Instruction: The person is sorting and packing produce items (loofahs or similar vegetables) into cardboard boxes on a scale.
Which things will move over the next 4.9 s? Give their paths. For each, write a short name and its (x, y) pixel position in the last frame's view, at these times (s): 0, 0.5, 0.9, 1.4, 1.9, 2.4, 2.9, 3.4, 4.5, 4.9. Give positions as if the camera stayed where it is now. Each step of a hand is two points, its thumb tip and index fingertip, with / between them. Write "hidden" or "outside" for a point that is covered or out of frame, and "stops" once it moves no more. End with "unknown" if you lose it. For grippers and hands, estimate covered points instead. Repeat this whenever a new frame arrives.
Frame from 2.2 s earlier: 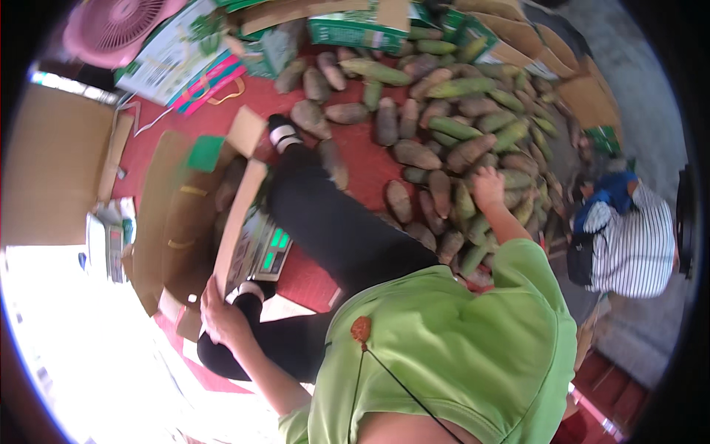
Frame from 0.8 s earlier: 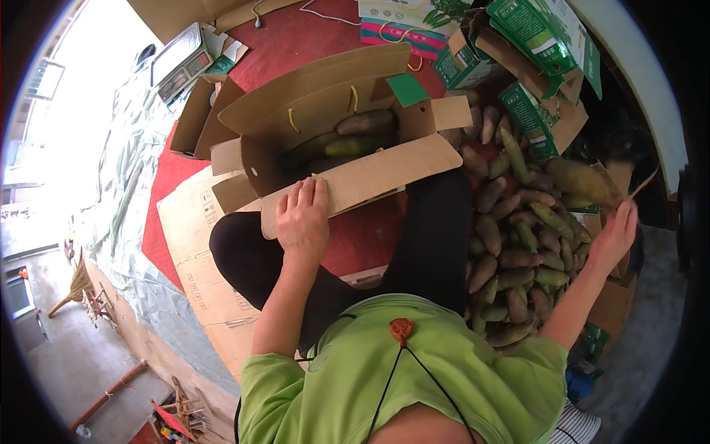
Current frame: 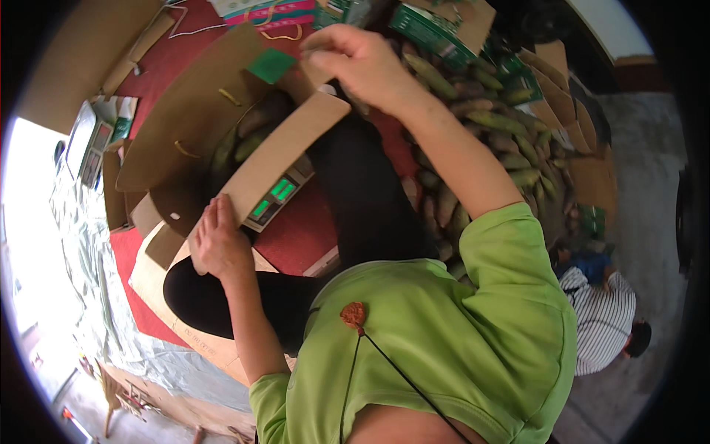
green and white cardboard box with yellow handles: (238, 150) (233, 141) (238, 133) (238, 143) (234, 147) (236, 151) (221, 153) (245, 141) (237, 141) (229, 142)
green-brown radish: (509, 196) (509, 196) (492, 192) (450, 205) (448, 186) (351, 25) (252, 140) stops
plump brown radish: hidden hidden hidden hidden hidden hidden hidden (435, 158) (433, 187) (431, 156)
left hand: (224, 220)/(221, 196) (211, 220)/(212, 196) (209, 215)/(212, 191) (227, 222)/(221, 197) (224, 217)/(221, 195) (227, 212)/(223, 194) (219, 216)/(219, 194) (220, 213)/(219, 192) (210, 234)/(203, 212) (216, 233)/(213, 219)
right hand: (312, 61)/(305, 48) (424, 184)/(425, 179) (457, 220)/(470, 213) (453, 228)/(465, 217) (456, 183)/(464, 167) (382, 35)/outside (254, 110)/(235, 77) (431, 170)/(439, 156) (421, 198)/(443, 188) (424, 169)/(439, 151)

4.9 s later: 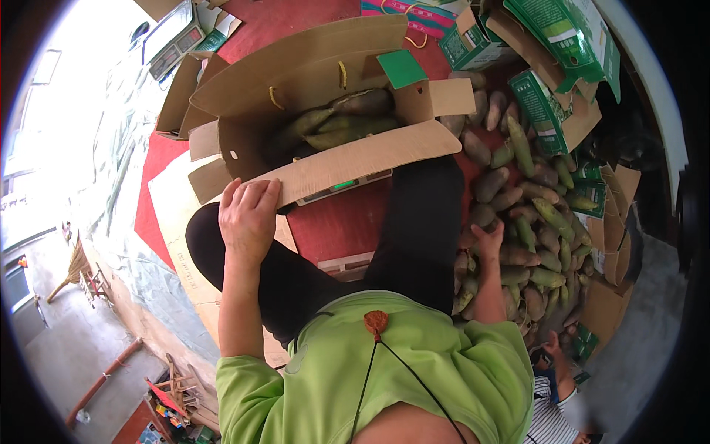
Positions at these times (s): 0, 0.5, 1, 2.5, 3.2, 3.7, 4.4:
green and white cardboard box with yellow handles: (327, 117) (315, 127) (310, 125) (322, 124) (326, 121) (316, 117) (226, 119)
plump brown radish: (483, 216) (463, 70) (349, 106) (349, 106) (349, 106) (349, 106) (264, 108)
left hand: (271, 196)/(275, 181) (274, 194)/(277, 180) (271, 190)/(273, 173) (263, 193)/(246, 163) (210, 164)/(220, 156) (227, 155)/(234, 148) (163, 177)/(169, 169)
right hand: (473, 227)/(494, 216) (462, 116)/(479, 38) (376, 100)/(372, 55) (467, 165)/(466, 160) (436, 80)/(429, 79) (445, 75)/(436, 75) (350, 35)/(337, 43)

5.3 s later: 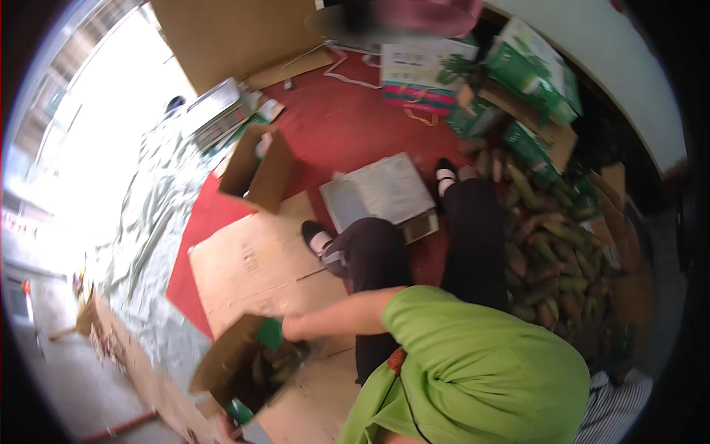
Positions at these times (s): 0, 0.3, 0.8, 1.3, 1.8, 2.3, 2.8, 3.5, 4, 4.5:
green and white cardboard box with yellow handles: (253, 366) (292, 393) stops
green and white printed cardboard box: (532, 72) (532, 72) (532, 72) (532, 72) (502, 54) (499, 52) (505, 49) (503, 39) (383, 117) (404, 137)
left hand: (215, 418)/(219, 415) (204, 401)/(206, 396) (194, 360)/(191, 353) (315, 244)/(315, 246) (307, 236)/(293, 248) (301, 242)/(287, 252) (301, 241)/(288, 253) (288, 247)/(278, 260) (278, 255)/(269, 265) (298, 246)/(286, 214)
right hand: (285, 346)/(287, 348) (276, 358)/(270, 360) (267, 206)/(256, 201) (430, 121)/(428, 115) (474, 97)/(481, 95) (479, 85)/(480, 86) (495, 67)/(499, 67) (480, 96)/(480, 78) (387, 177)/(382, 165) (425, 163)/(416, 158)

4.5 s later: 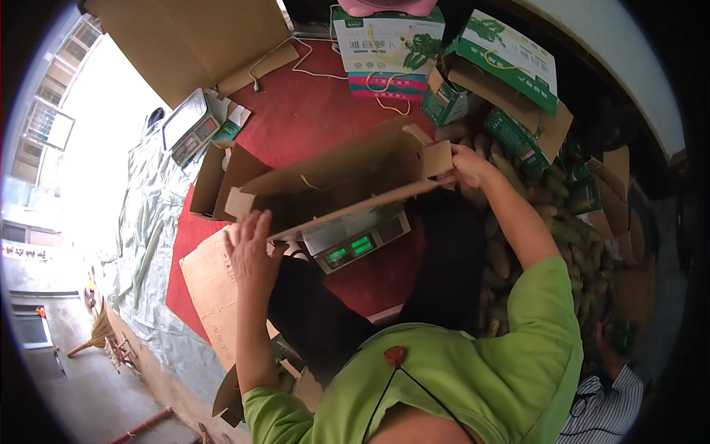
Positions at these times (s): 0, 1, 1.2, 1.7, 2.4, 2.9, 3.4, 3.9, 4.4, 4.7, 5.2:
green and white printed cardboard box: (338, 189) (345, 191) (339, 186) (341, 189) (349, 186) (351, 183) (352, 183) (353, 177) (347, 182) (343, 184) (335, 185)
dull green radish: hidden hidden hidden hidden (529, 290) (529, 290) (529, 290) (523, 289) (518, 261) (523, 179) (356, 176)
left hand: (279, 245)/(266, 213) (301, 246)/(307, 226) (306, 247)/(311, 225) (325, 255)/(313, 225) (312, 260)/(311, 215) (304, 260)/(307, 215) (308, 259)/(310, 215) (314, 259)/(311, 217) (303, 246)/(312, 217) stops
right hand: (437, 160)/(428, 151) (419, 177)/(414, 165) (424, 182)/(417, 166) (422, 185)/(416, 164) (450, 226)/(451, 221) (481, 280)/(482, 277) (533, 293)/(539, 281) (524, 296)/(535, 279) (522, 272)/(529, 251) (540, 194)/(551, 168) (362, 180)/(359, 152)

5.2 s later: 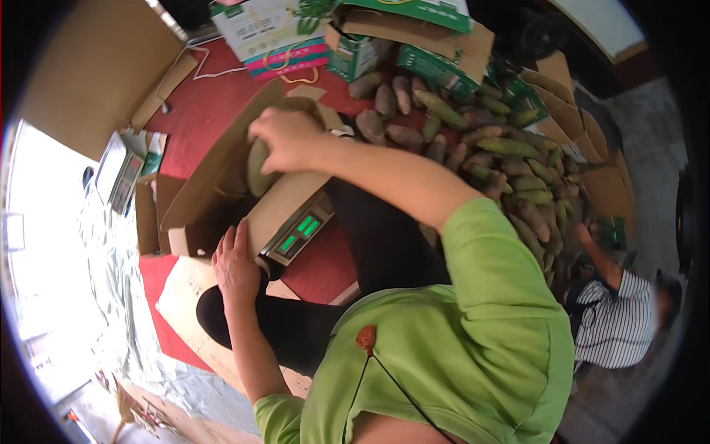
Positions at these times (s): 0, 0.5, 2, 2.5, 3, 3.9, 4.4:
green and white printed cardboard box: (244, 183) (250, 177) (256, 171) (254, 171) (250, 181) (256, 174) (256, 174)
dull green radish: (260, 166) (256, 150) hidden hidden hidden hidden hidden
long green radish: hidden hidden (500, 209) (500, 209) (496, 206) (361, 123) hidden
right hand: (269, 167)/(257, 140) (258, 182)/(250, 169) (415, 224)/(414, 217) (483, 226)/(486, 226) (480, 221)/(484, 225) (399, 154)/(398, 127) (255, 191)/(246, 164)

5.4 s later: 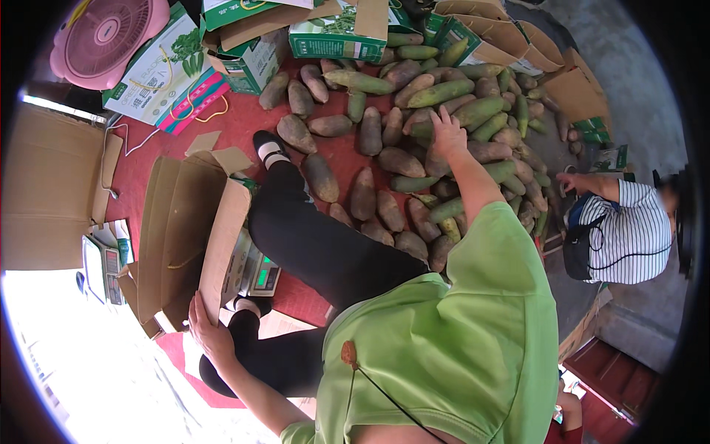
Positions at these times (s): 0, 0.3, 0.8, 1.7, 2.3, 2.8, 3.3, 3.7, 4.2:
reddish brown radish: (438, 157) (436, 159) (433, 166) (183, 215) hidden hidden hidden hidden hidden
thick green radish: (496, 172) (496, 172) (496, 172) (496, 172) (496, 172) (496, 172) (481, 173) (477, 173) (373, 113)
right hand: (438, 139)/(436, 114) (440, 147)/(442, 131) (449, 155)/(448, 141) (189, 197)/(178, 180) (250, 157)/(246, 141) (474, 177)/(470, 164) (477, 177)/(474, 167) (470, 190)/(474, 170) (369, 138)/(362, 100)

